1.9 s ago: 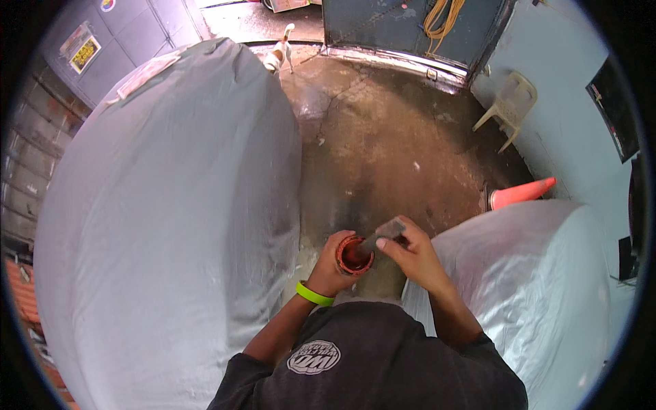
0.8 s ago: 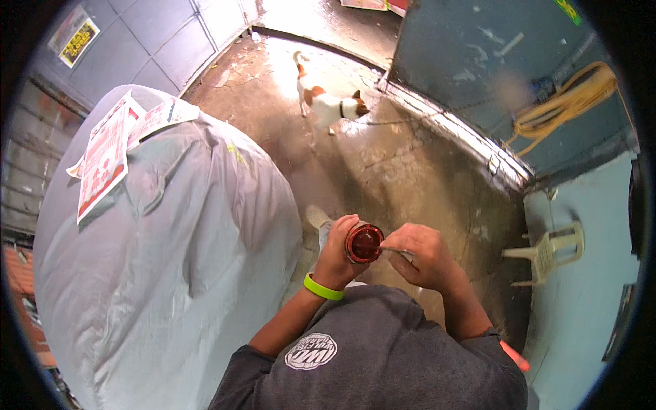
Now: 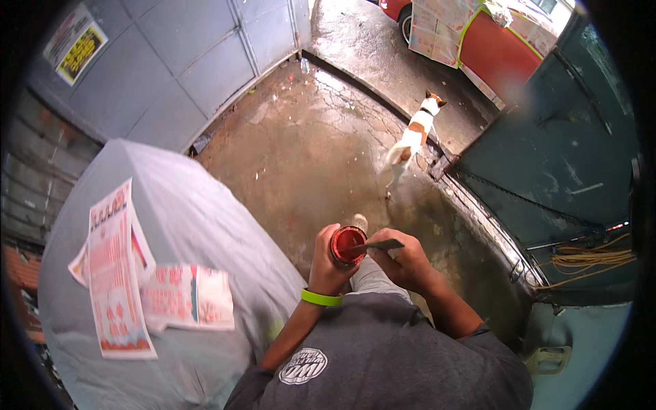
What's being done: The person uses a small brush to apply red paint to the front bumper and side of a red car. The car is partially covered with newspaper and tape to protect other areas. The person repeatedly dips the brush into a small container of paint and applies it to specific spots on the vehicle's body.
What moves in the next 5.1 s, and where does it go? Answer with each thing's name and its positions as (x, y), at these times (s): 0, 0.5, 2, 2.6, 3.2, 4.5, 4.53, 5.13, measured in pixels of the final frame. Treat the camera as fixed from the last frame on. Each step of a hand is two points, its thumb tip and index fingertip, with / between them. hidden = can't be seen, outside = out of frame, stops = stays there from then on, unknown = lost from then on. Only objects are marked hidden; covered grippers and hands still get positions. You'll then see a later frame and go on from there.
small jar of red paint: (347, 246) (320, 115) (352, 12) (366, 7) outside outside outside outside
flat metal paint stirring stick: (371, 247) (340, 79) (363, 4) outside outside outside outside outside
left hand: (361, 258)/(338, 226) (335, 124)/(317, 108) (354, 16)/(353, 9) (365, 8)/(368, 5) outside outside outside outside
right hand: (373, 251)/(373, 243) (340, 83)/(336, 79) (369, 3)/(371, 5) outside outside outside outside outside

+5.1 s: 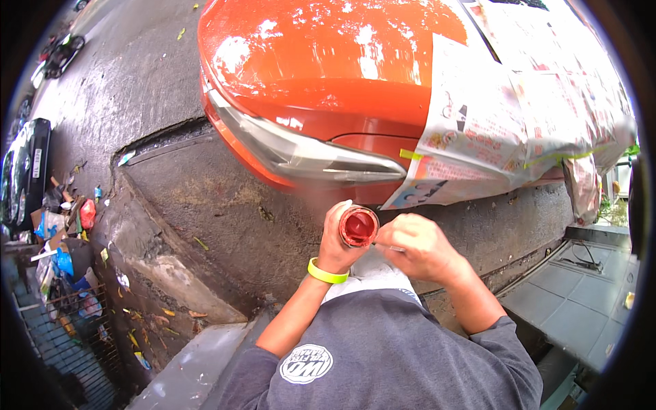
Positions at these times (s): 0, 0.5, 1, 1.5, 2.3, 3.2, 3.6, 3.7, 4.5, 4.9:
small jar of red paint: (358, 227) (369, 171) (377, 156) (378, 151) (362, 143) (362, 135) (362, 136) (361, 137) (338, 150) (334, 155)
flat metal paint stirring stick: (381, 244) (392, 175) (409, 130) (417, 115) (410, 121) (417, 124) (416, 124) (416, 124) (336, 152) (355, 151)
left hand: (371, 241)/(353, 207) (383, 188)/(363, 149) (388, 174)/(376, 138) (389, 171)/(373, 135) (370, 164)/(361, 128) (367, 159)/(360, 126) (368, 159)/(359, 126) (368, 160)/(359, 126) (348, 172)/(335, 122) (350, 175)/(331, 124)
right hand: (385, 248)/(384, 241) (397, 180)/(398, 168) (415, 120)/(412, 122) (440, 93)/(432, 91) (441, 107)/(434, 103) (443, 111)/(441, 111) (444, 109)/(441, 112) (444, 108)/(441, 111) (337, 154)/(339, 143) (343, 160)/(339, 142)

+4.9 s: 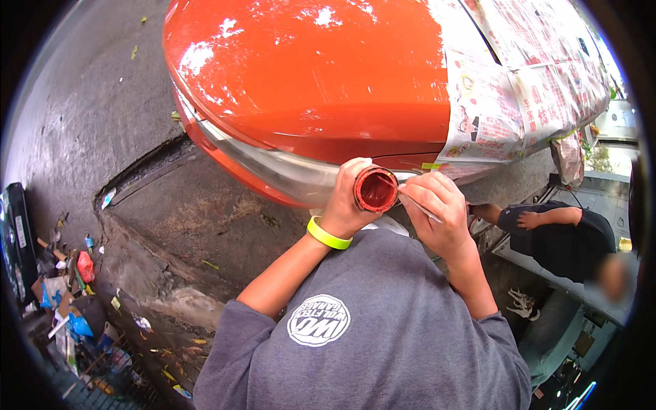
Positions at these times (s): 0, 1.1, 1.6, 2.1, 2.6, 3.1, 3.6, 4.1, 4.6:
small jar of red paint: (375, 190) (358, 195) (360, 197) (382, 218) (406, 241) (363, 312) (341, 347) (348, 361) (346, 377)
flat metal paint stirring stick: (412, 200) (373, 234) (392, 222) (443, 217) (511, 294) (385, 302) (370, 341) (378, 361) (375, 386)
left hand: (388, 202)/(371, 163) (364, 204)/(357, 171) (370, 224)/(366, 180) (383, 247)/(397, 198) (399, 265)/(424, 227) (356, 326)/(382, 301) (334, 361)/(358, 340) (337, 369)/(366, 356) (333, 383)/(366, 372)
right hand: (399, 206)/(399, 195) (378, 236)/(382, 229) (388, 231)/(395, 222) (437, 232)/(443, 221) (503, 322)/(491, 303) outside outside (379, 355)/(367, 356) (327, 339)/(329, 338)

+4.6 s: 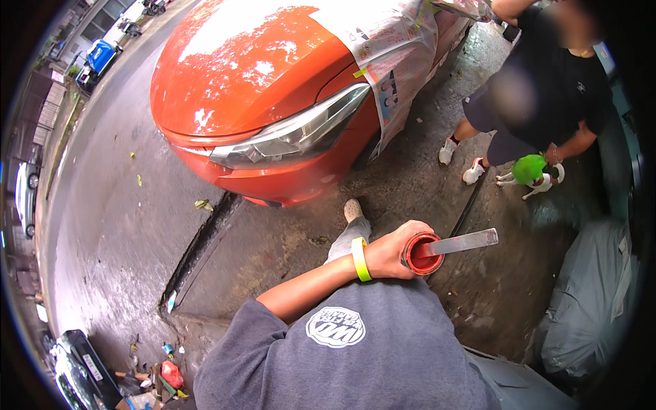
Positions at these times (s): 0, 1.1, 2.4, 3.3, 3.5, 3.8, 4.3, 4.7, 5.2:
small jar of red paint: (421, 254) (451, 246) (513, 287) (393, 260) (369, 262) (302, 283) (269, 314) (267, 327) (279, 331)
flat metal paint stirring stick: (458, 244) (486, 233) (552, 288) (423, 233) (397, 232) (313, 253) (273, 289) (272, 303) (287, 312)
left hand: (417, 275)/(433, 231) (449, 272)/(464, 229) (494, 305)/(529, 265) (399, 281)/(396, 238) (377, 281)/(370, 241) (321, 300)/(299, 265) (288, 329)/(263, 299) (283, 336)/(258, 313) (292, 343)/(270, 318)
right hand: (422, 299)/(425, 298) (517, 276)/(509, 238) (433, 277)/(429, 263) (435, 341)/(426, 325) (433, 352)/(421, 333) (346, 354)/(330, 333) (345, 334)/(347, 321) (413, 314)/(418, 309) (396, 300)/(400, 293)

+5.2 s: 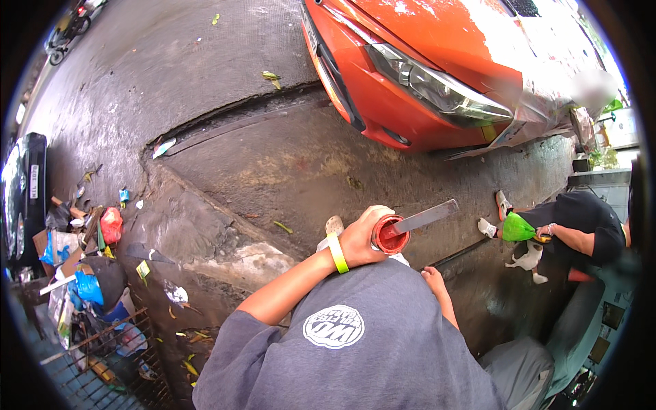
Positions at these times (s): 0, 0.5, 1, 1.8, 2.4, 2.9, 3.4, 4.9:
small jar of red paint: (390, 235) (374, 228) (259, 217) (137, 146) (100, 113) (88, 73) (108, 22) outside
flat metal paint stirring stick: (421, 218) (405, 208) (258, 183) (127, 139) (102, 105) (94, 61) (116, 13) outside
left hand: (389, 255)/(396, 216) (375, 250)/(374, 207) (279, 224)/(248, 203) (153, 138)/(130, 143) (108, 109)/(95, 113) (92, 72)/(88, 67) (110, 23)/(110, 17) outside
right hand: (421, 271)/(423, 267) (419, 271)/(420, 270) (409, 230)/(412, 229) (320, 136)/(327, 137) (233, 93)/(241, 93) (203, 88)/(208, 93) (182, 36)/(188, 38) outside

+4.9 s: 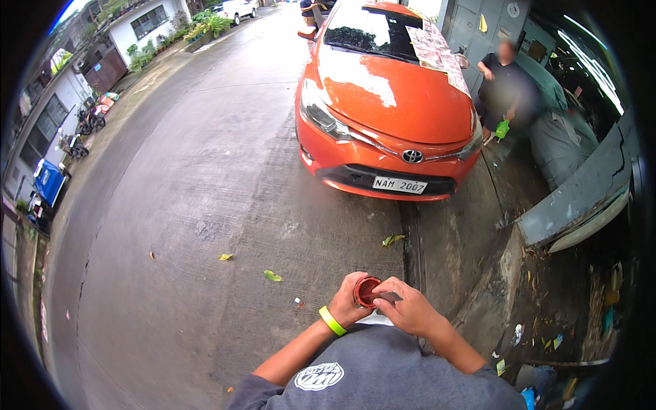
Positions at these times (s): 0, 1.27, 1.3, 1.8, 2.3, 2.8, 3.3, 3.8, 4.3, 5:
small jar of red paint: (367, 292) (361, 310) (359, 308) (361, 312) (393, 312) (482, 306) (533, 299) (552, 242) (556, 217) (550, 185)
flat metal paint stirring stick: (382, 296) (385, 313) (381, 307) (387, 309) (423, 318) (514, 307) (553, 297) (570, 238) (570, 212) (562, 178)
left hand: (373, 306)/(366, 276) (370, 320)/(357, 289) (369, 320)/(357, 289) (368, 324)/(360, 292) (396, 326)/(399, 292) (477, 323)/(490, 294) (527, 308)/(541, 289) (549, 251)/(556, 236) (555, 224)/(558, 212) (550, 191)/(551, 179)
right hand: (378, 301)/(380, 294) (373, 317)/(375, 311) (372, 316)/(374, 310) (377, 314)/(378, 308) (416, 318)/(419, 313) (509, 315)/(515, 309) (552, 301)/(555, 297) (568, 238)/(569, 237) (569, 212)/(570, 211) (561, 178)/(562, 177)

